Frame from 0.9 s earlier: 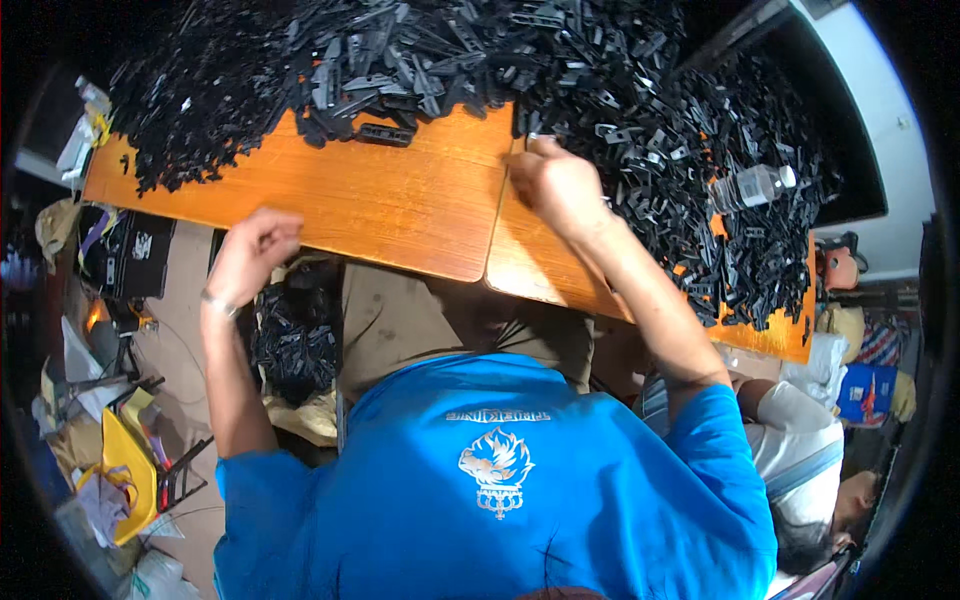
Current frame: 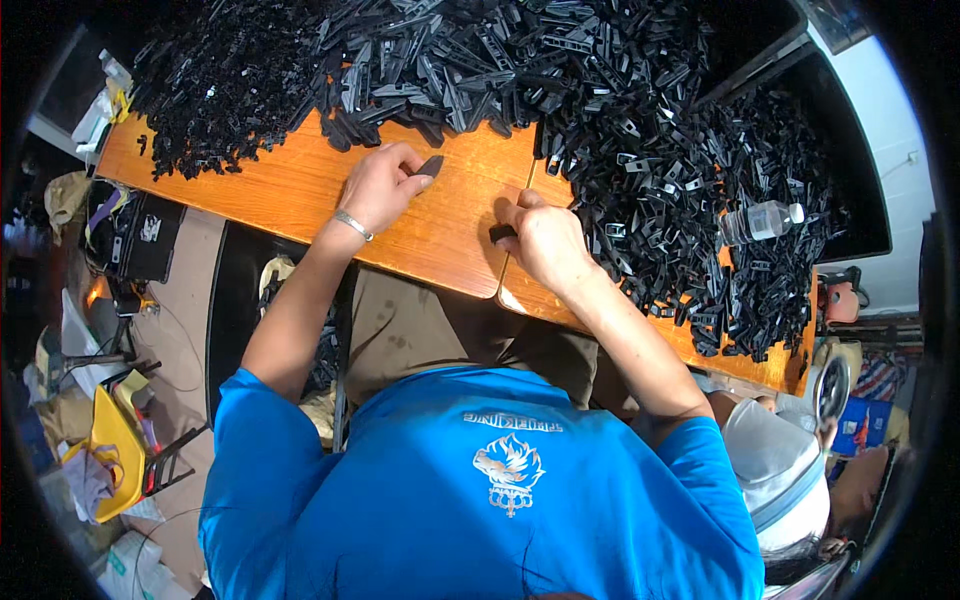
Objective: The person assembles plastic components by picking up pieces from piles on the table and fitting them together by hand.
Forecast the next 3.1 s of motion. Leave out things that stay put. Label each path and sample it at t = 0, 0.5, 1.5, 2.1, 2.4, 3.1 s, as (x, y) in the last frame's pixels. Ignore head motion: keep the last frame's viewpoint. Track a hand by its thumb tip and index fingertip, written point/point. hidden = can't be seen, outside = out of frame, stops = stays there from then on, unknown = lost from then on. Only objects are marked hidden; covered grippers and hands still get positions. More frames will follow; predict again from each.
long black plastic clip piece: (426, 169) (428, 204) hidden hidden hidden hidden
black plastic clip piece with metal spring: (504, 232) (480, 204) hidden hidden hidden hidden
handful of long black plastic pieces: hidden hidden hidden (412, 107) (416, 108) (449, 189)
small bunch of black clip pieces: hidden hidden hidden (567, 216) (541, 196) (527, 190)
left hand: (421, 181)/(416, 170) (418, 208)/(417, 190) (289, 259)/(291, 241) (428, 161)/(437, 119) (431, 149)/(440, 127) (468, 235)/(469, 216)
right hand: (507, 242)/(510, 223) (476, 224)/(482, 204) (539, 259)/(543, 237) (564, 244)/(581, 209) (547, 220)/(557, 187) (516, 222)/(519, 204)

